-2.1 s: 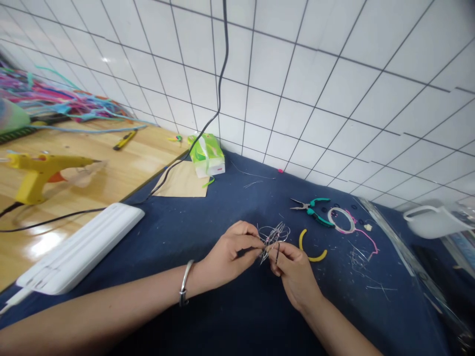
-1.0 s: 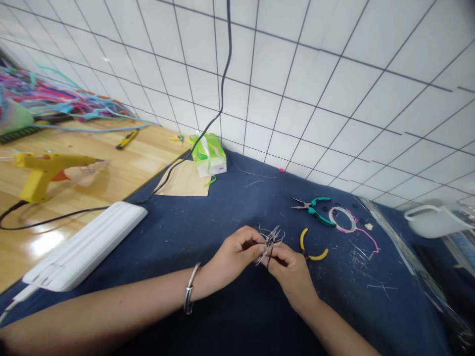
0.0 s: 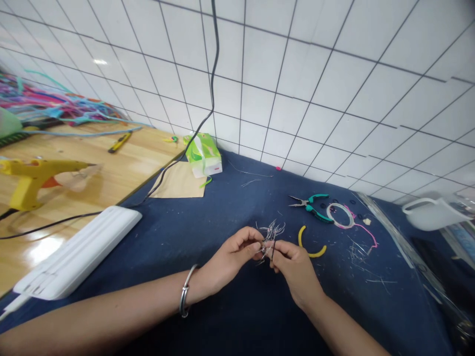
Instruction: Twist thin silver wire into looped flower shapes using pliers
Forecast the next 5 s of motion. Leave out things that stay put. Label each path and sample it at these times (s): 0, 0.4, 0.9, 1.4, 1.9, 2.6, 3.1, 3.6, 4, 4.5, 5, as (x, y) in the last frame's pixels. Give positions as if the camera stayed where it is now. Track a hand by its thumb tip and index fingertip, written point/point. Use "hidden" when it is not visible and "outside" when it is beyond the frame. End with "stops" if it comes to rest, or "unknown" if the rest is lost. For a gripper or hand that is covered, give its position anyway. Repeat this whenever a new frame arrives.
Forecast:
left hand: (260, 244)/(264, 243) (263, 262)/(266, 252) (255, 255)/(265, 252) (252, 253)/(263, 252) (249, 255)/(256, 256) (249, 259)/(256, 258) (253, 261)/(257, 258) (256, 253)/(264, 262) (257, 249)/(260, 252) (263, 264)/(268, 257) (263, 250)/(269, 255)
right hand: (268, 249)/(262, 244) (269, 248)/(262, 245) (273, 249)/(266, 256) (272, 248)/(264, 254) (267, 253)/(266, 264) (267, 251)/(264, 249) (267, 251)/(263, 249) (273, 245)/(264, 246) (270, 253)/(263, 254) (274, 257)/(273, 263) (272, 257)/(264, 264)

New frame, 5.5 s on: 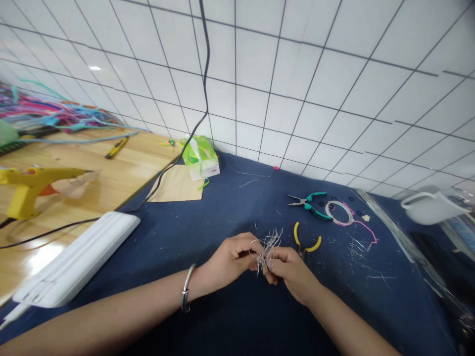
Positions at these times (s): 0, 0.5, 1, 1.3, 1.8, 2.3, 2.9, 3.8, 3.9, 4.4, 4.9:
silver wire looped flower: (269, 249) (270, 260) (266, 242) (263, 237) (262, 236) (261, 238) (267, 236) (265, 237) (263, 236) (266, 242) (267, 242)
left hand: (261, 257)/(264, 262) (254, 262)/(259, 266) (256, 247)/(256, 248) (254, 246)/(251, 249) (256, 248)/(255, 248) (260, 254)/(256, 252) (259, 249)/(256, 243) (261, 249)/(257, 245) (260, 249)/(255, 244) (259, 250)/(253, 242) (260, 254)/(252, 249)
right hand: (266, 262)/(265, 273) (266, 268)/(268, 275) (259, 259)/(263, 261) (263, 253)/(262, 253) (261, 255)/(259, 255) (262, 259)/(263, 258) (263, 252)/(267, 257) (266, 252)/(266, 252) (266, 253)/(265, 247) (271, 249)/(270, 256) (265, 254)/(272, 263)

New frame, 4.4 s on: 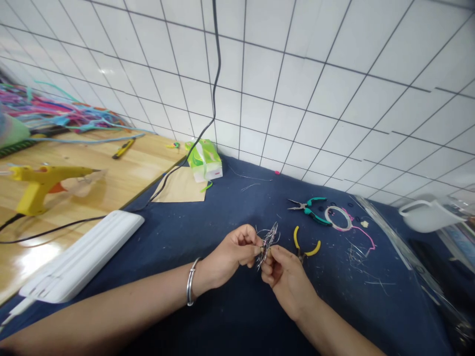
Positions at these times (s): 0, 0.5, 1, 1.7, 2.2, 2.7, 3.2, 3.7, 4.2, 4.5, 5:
silver wire looped flower: (267, 243) (269, 244) (272, 241) (273, 238) (271, 234) (271, 235) (271, 237) (269, 237) (262, 232) (260, 231) (259, 235)
left hand: (260, 252)/(255, 243) (262, 256)/(254, 250) (265, 251)/(256, 248) (256, 252)/(260, 253) (257, 249)/(262, 248) (252, 248)/(259, 251) (251, 248)/(257, 250) (257, 249)/(256, 244) (258, 246)/(251, 240) (255, 243)/(249, 238) (257, 246)/(251, 243)
right hand: (273, 250)/(271, 257) (266, 255)/(273, 265) (268, 254)/(268, 260) (272, 252)/(264, 251) (268, 268)/(259, 244) (264, 285)/(256, 242) (264, 291)/(255, 243) (267, 254)/(259, 248) (268, 256)/(260, 249) (264, 270)/(257, 261) (270, 258)/(265, 251)

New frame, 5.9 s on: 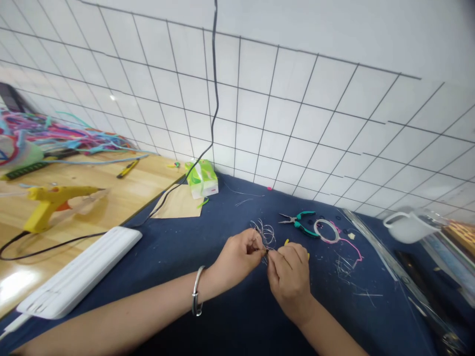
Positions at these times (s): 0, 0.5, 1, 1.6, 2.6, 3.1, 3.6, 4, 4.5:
silver wire looped flower: (263, 236) (262, 237) (264, 235) (266, 241) (260, 264) (264, 260) (261, 262) stops
left hand: (263, 251)/(260, 251) (262, 244)/(259, 242) (259, 249)/(260, 243) (257, 254)/(261, 249) (263, 254)/(258, 243) (265, 254)/(261, 248) (265, 254)/(266, 256) stops
right hand: (273, 258)/(269, 261) (269, 250)/(267, 248) (271, 253)/(269, 244) (276, 253)/(270, 249) (270, 254)/(267, 258) (275, 257)/(273, 261) (274, 255)/(270, 257) (273, 258)/(265, 260) (273, 259)/(267, 261)

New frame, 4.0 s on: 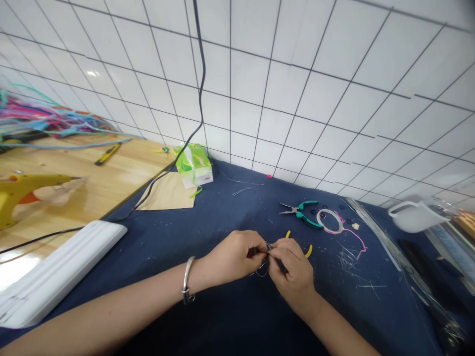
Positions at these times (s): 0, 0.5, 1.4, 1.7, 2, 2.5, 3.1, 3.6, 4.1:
left hand: (260, 254)/(266, 257) (266, 251)/(267, 254) (267, 255)/(268, 257) (267, 256)/(267, 260) (267, 253)/(266, 256) (264, 248)/(263, 248) (262, 255)/(266, 249) (259, 253)/(266, 248) (271, 255)/(268, 259)
right hand: (276, 257)/(267, 259) (277, 258)/(270, 261) (279, 259)/(270, 259) (278, 259)/(270, 260) (278, 258)/(271, 258) (276, 254)/(272, 257) (279, 249)/(276, 253) (282, 257)/(276, 252) (283, 253)/(280, 251)

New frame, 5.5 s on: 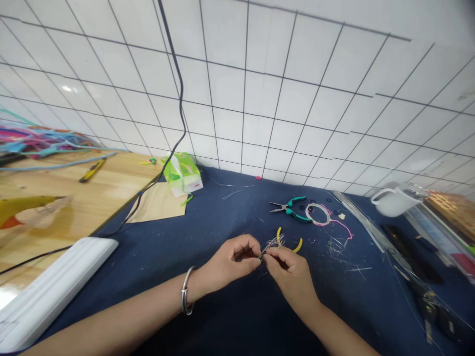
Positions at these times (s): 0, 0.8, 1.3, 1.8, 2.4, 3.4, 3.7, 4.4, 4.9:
silver wire looped flower: (270, 251) (267, 249) (265, 249) (263, 253) (264, 261) (265, 257) (267, 264) (260, 263) (261, 265)
left hand: (260, 262)/(260, 256) (261, 254)/(259, 257) (258, 257)/(258, 255) (253, 250)/(257, 252) (254, 256)/(256, 256) (255, 260)/(258, 261) (258, 267)/(262, 268) (253, 249)/(254, 251) (258, 251)/(258, 250)
right hand: (269, 257)/(262, 258) (272, 261)/(268, 266) (270, 253)/(268, 259) (269, 256)/(270, 260) (277, 261)/(276, 265) (271, 253)/(277, 259) (271, 254)/(275, 260) (265, 260)/(272, 266) (263, 266)/(265, 270)

